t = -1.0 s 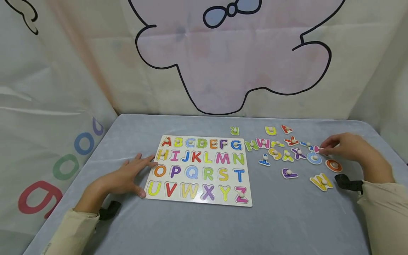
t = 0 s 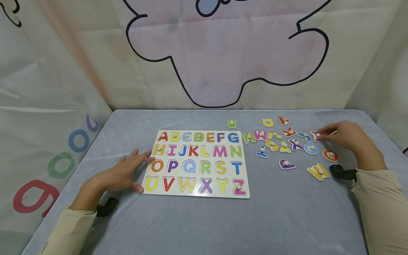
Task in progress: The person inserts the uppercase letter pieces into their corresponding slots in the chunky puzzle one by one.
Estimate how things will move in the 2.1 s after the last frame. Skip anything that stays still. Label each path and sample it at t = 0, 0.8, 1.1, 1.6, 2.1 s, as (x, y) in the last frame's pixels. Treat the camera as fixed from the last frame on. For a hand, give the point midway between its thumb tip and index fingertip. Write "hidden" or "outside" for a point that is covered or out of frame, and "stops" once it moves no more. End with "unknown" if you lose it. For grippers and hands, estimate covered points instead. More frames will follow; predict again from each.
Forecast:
pink letter I piece: (316, 136) (309, 127) (291, 125) (250, 124) hidden
right hand: (324, 136) (313, 128) (296, 126) (254, 126) unknown

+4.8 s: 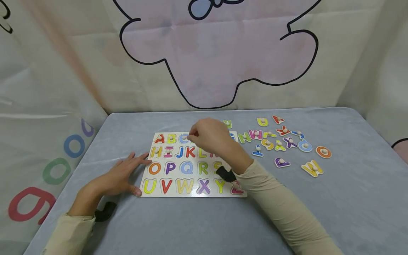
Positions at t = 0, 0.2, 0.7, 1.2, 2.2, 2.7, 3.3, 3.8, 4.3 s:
blue letter J piece: (298, 134) (298, 134) (298, 134) (298, 134) (297, 134) (298, 133) (286, 126) (272, 123) hidden
right hand: (192, 139) (219, 136) (279, 116) (303, 117) (302, 134) (301, 133) (290, 126) (276, 125) unknown

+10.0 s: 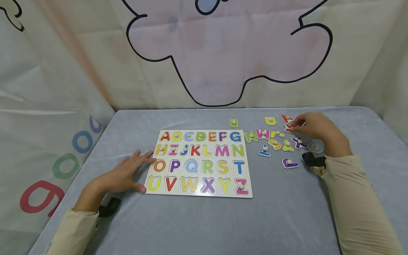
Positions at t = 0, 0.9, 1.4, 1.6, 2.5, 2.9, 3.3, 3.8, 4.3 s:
red letter K piece: (290, 128) (288, 130) (289, 129) (289, 129) (251, 126) (226, 132) (201, 137) (196, 151) (194, 151)
right hand: (296, 130) (292, 131) (292, 129) (291, 129) (253, 126) (227, 131) (202, 137) (195, 149) (195, 151)

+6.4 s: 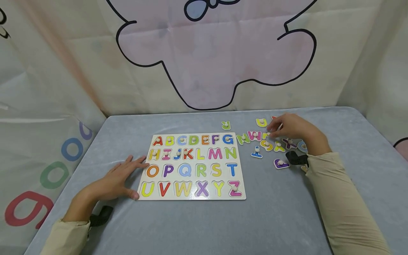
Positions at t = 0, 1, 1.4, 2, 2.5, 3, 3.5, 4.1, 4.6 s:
yellow-green letter L piece: (268, 135) (270, 136) (269, 136) (270, 133) (259, 132) (241, 135) (213, 145) (202, 156) (201, 158)
right hand: (272, 135) (273, 135) (272, 136) (272, 134) (262, 131) (242, 135) (214, 146) (202, 156) (202, 160)

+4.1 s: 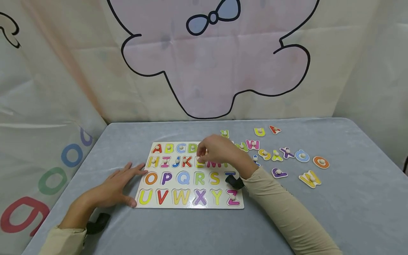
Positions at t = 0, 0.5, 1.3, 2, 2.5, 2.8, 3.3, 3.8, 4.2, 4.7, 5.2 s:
right hand: (201, 162) (200, 165) (201, 166) (200, 166) (199, 165) (206, 153) (236, 125) (255, 139) (256, 144) (260, 141) (260, 140)

